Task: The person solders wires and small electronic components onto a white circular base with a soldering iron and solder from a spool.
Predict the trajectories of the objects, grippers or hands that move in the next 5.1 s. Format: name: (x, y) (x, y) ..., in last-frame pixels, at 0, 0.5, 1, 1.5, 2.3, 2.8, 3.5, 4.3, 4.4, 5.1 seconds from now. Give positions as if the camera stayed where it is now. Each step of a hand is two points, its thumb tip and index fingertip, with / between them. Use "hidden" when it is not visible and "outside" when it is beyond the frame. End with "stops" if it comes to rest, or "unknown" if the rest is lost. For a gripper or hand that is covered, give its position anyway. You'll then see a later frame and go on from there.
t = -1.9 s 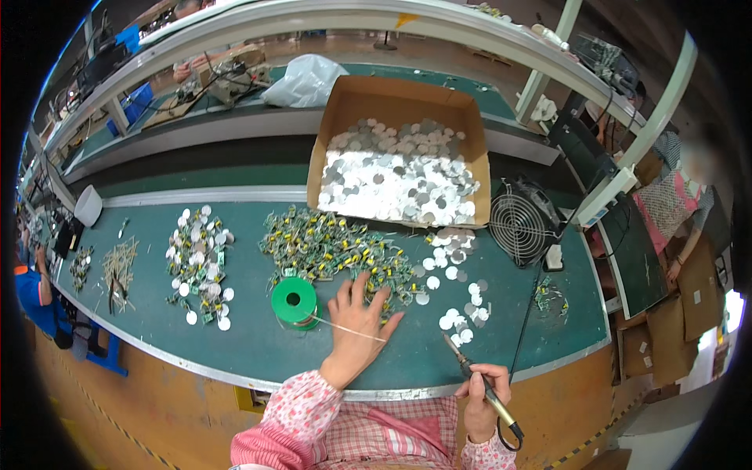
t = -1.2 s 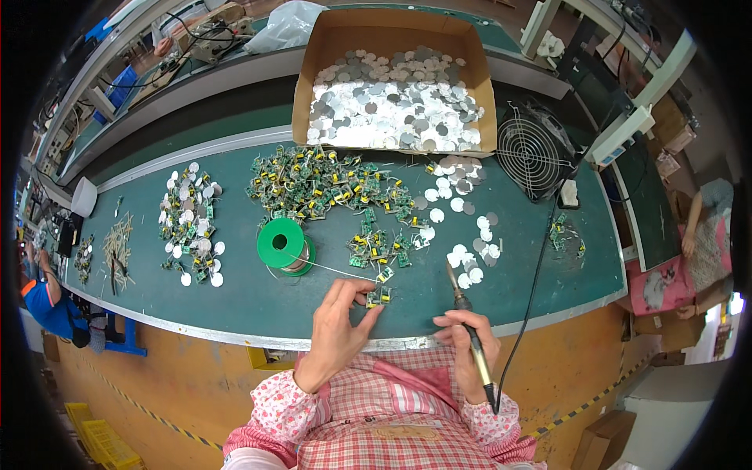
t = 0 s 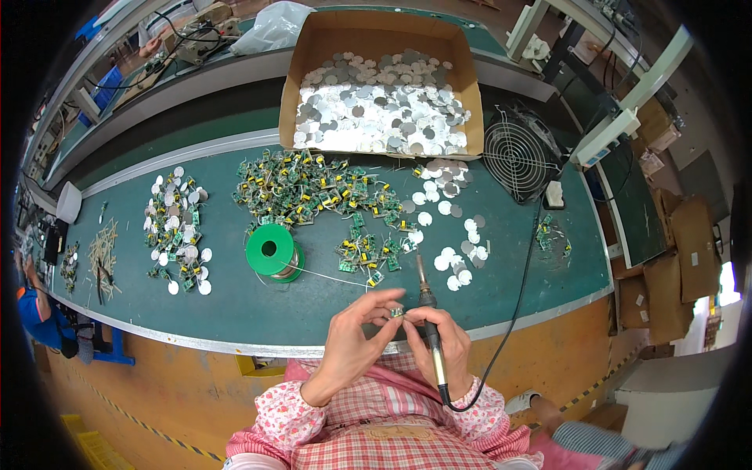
soldering iron: (431, 327) (461, 316) (471, 315) (459, 330) (449, 302) (458, 283) (451, 288) (462, 308) stops
small green and yellow circuit board: (397, 313) (400, 316) (407, 317) (420, 337) (390, 325) (397, 323) (384, 318) (391, 318) (390, 317) hidden
white circular base: (442, 263) (442, 263) (442, 263) (442, 263) (436, 274) (433, 281) (427, 285) (424, 311) stops
left hand: (397, 320)/(398, 301) (398, 317)/(396, 307) (399, 316)/(399, 310) (413, 342)/(418, 324) (411, 317)/(411, 316) (405, 318)/(407, 319) (400, 315)/(396, 313) (410, 314)/(408, 307) (410, 313)/(409, 305) (411, 314)/(414, 310)
right hand: (408, 325)/(415, 311) (430, 320)/(450, 302) (441, 318)/(462, 302) (433, 333)/(450, 322) (431, 305)/(425, 292) (439, 290)/(446, 277) (429, 291)/(439, 274) (427, 310)/(444, 298) stops

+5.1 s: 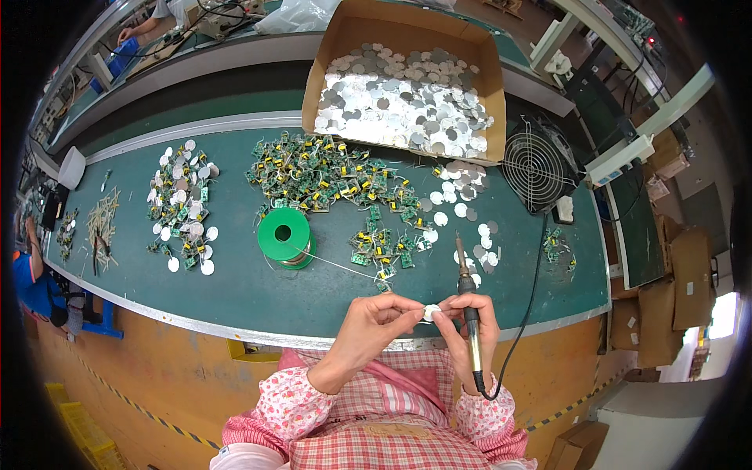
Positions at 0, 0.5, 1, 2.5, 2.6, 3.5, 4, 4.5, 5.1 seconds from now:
soldering iron: (471, 313) (472, 358) (456, 359) (464, 321) (458, 315) (459, 319) (454, 313) (480, 342) (458, 358)
small green and yellow circuit board: hidden hidden hidden hidden hidden (393, 319) (389, 319) (375, 297) (367, 294)
white circular base: (431, 313) (412, 295) (404, 288) (425, 308) (419, 308) (426, 316) (421, 313) (409, 283) (403, 275)
left hand: (419, 312)/(422, 308) (399, 297)/(401, 291) (389, 291)/(393, 285) (429, 327)/(428, 329) (417, 324)/(418, 325) (412, 324)/(409, 316) (407, 321)/(408, 314) (396, 298)/(397, 294) (390, 290)/(393, 284)
right hand: (437, 313)/(453, 299) (467, 358)/(475, 340) (449, 356)/(454, 343) (448, 315)/(457, 297) (439, 311)/(446, 294) (434, 314)/(441, 298) (429, 313)/(432, 294) (478, 340)/(483, 327) (455, 362)/(462, 345)

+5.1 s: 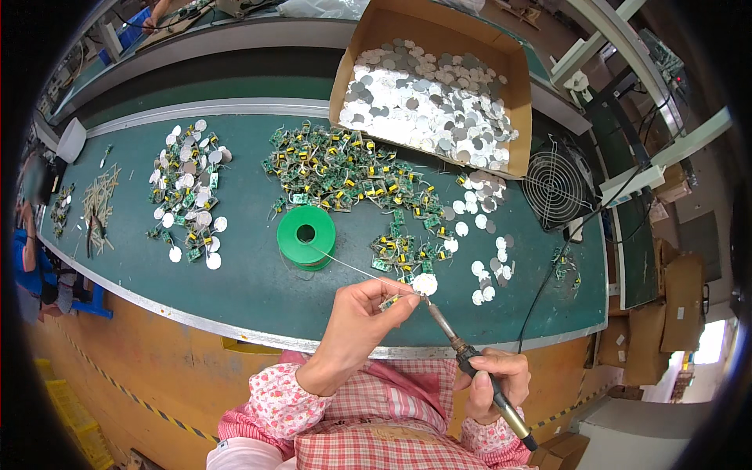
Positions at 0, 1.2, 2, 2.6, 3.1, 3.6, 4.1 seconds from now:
soldering iron: (477, 370) (494, 348) (449, 334) (468, 339) (496, 273) (471, 301) (445, 282)
small green and yellow circuit board: (389, 302) (229, 279) (219, 251) stops
white circular base: (425, 284) (235, 249) (230, 276) stops
small green and yellow circuit board: hidden (406, 296) (401, 319) (421, 334) (417, 321) (396, 318) (384, 326)
white circular base: (477, 268) (477, 268) (477, 268) (477, 268) (477, 268) (450, 291) hidden
left hand: (413, 299)/(415, 293) (252, 283)/(240, 270) (397, 328)/(407, 318) (416, 343)/(418, 315) (417, 329)/(417, 308) (409, 318)/(407, 314) (401, 321)/(400, 315)
right hand: (475, 374)/(481, 357) (500, 339)/(496, 330) (424, 326)/(436, 314) (433, 328)/(452, 316) (478, 275)/(489, 265) (454, 299)/(462, 288) (442, 299)/(440, 277)

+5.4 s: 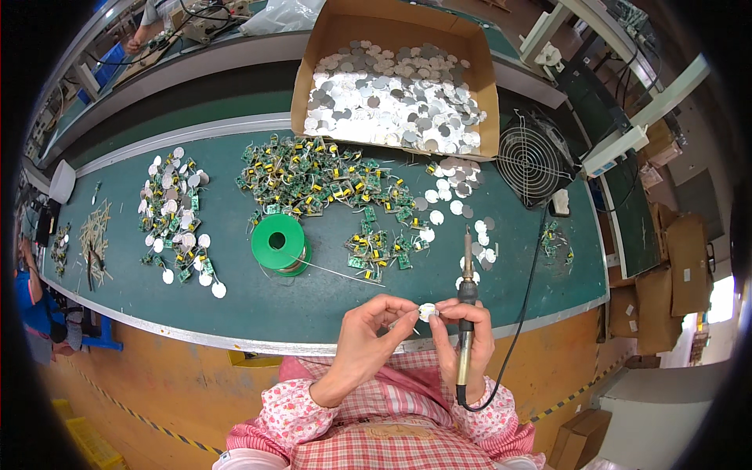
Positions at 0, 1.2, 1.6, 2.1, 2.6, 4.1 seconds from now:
soldering iron: (466, 313) (455, 358) (446, 360) (459, 310) (458, 313) (474, 355)
small green and yellow circuit board: (394, 322) hidden hidden hidden hidden (371, 300)
white circular base: (427, 311) (406, 287) (402, 289) (420, 308) (421, 318) (403, 280)
left hand: (414, 315)/(413, 308) (389, 290)/(391, 285) (385, 292)/(388, 288) (403, 312)/(407, 308) (412, 344)/(413, 339) (389, 295)/(393, 290)
right hand: (432, 316)/(447, 308) (454, 355)/(461, 340) (445, 352)/(451, 337) (419, 317)/(446, 288) (424, 318)/(441, 295) (477, 357)/(480, 339)

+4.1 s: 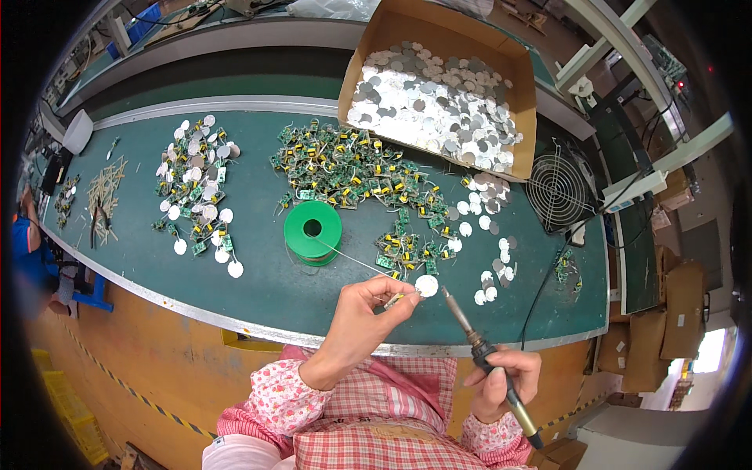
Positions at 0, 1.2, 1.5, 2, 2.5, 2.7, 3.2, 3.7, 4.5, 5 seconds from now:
soldering iron: (491, 365) (485, 360) (494, 348) (487, 346) (455, 325) (459, 324) (489, 324) (505, 308) (514, 321) (477, 317)
small green and yellow circuit board: (394, 301) (383, 304) (302, 312) (204, 241) stops
white circular base: (427, 286) (416, 287) (327, 288) (215, 222) stops
small green and yellow circuit board: (398, 276) (398, 276) (398, 276) (398, 276) (420, 309) (424, 312) (428, 316) (419, 326) hidden hidden
white circular base: (486, 277) (486, 277) (486, 277) (486, 277) (486, 277) (486, 277) (486, 277) (489, 296) (492, 318) (441, 315)
left hand: (413, 298)/(417, 293) (404, 301)/(407, 296) (310, 303)/(306, 292) (343, 300)/(338, 295) (402, 310)/(399, 300) (409, 308)/(407, 295) (421, 313)/(429, 303) (426, 326)/(425, 321) (437, 314)/(435, 312) (421, 321)/(419, 314)
right hand: (495, 367)/(497, 351) (489, 362)/(491, 346) (498, 346)/(497, 333) (489, 337)/(487, 325) (427, 321)/(441, 304) (424, 322)/(444, 306) (466, 316)/(481, 307) (481, 300)/(500, 290) (495, 318)/(501, 312) (442, 315)/(458, 303)

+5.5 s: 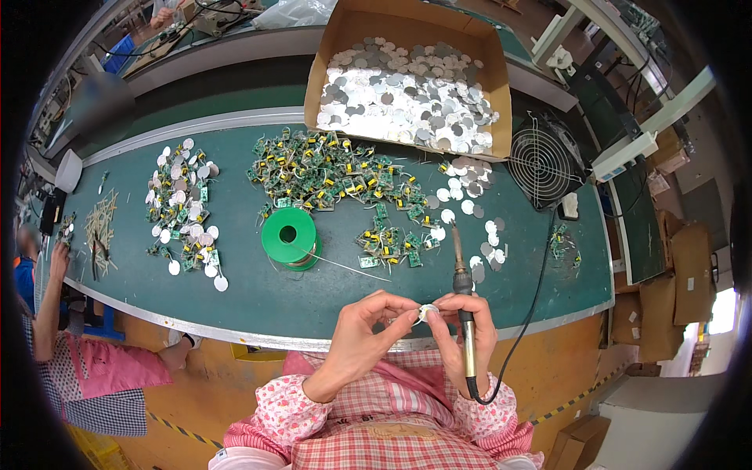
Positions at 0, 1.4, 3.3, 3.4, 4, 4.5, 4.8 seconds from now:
soldering iron: (465, 311) (461, 359) (467, 314) (466, 315) (464, 314) (487, 333) (471, 355)
small green and yellow circuit board: hidden hidden (395, 316) (395, 316) (396, 320) (376, 299) (373, 290)
white circular base: (428, 313) (405, 285) (430, 312) (429, 313) (428, 313) (407, 284) (404, 272)
left hand: (412, 315)/(414, 305) (393, 285)/(396, 281) (415, 323)/(416, 320) (416, 323)/(417, 320) (415, 323)/(415, 314) (399, 296)/(401, 291) (396, 284)/(398, 279)
right hand: (430, 312)/(444, 303) (460, 364)/(467, 344) (436, 313)/(452, 295) (435, 314)/(451, 297) (435, 314)/(448, 297) (474, 330)/(486, 320) (466, 357)/(476, 343)

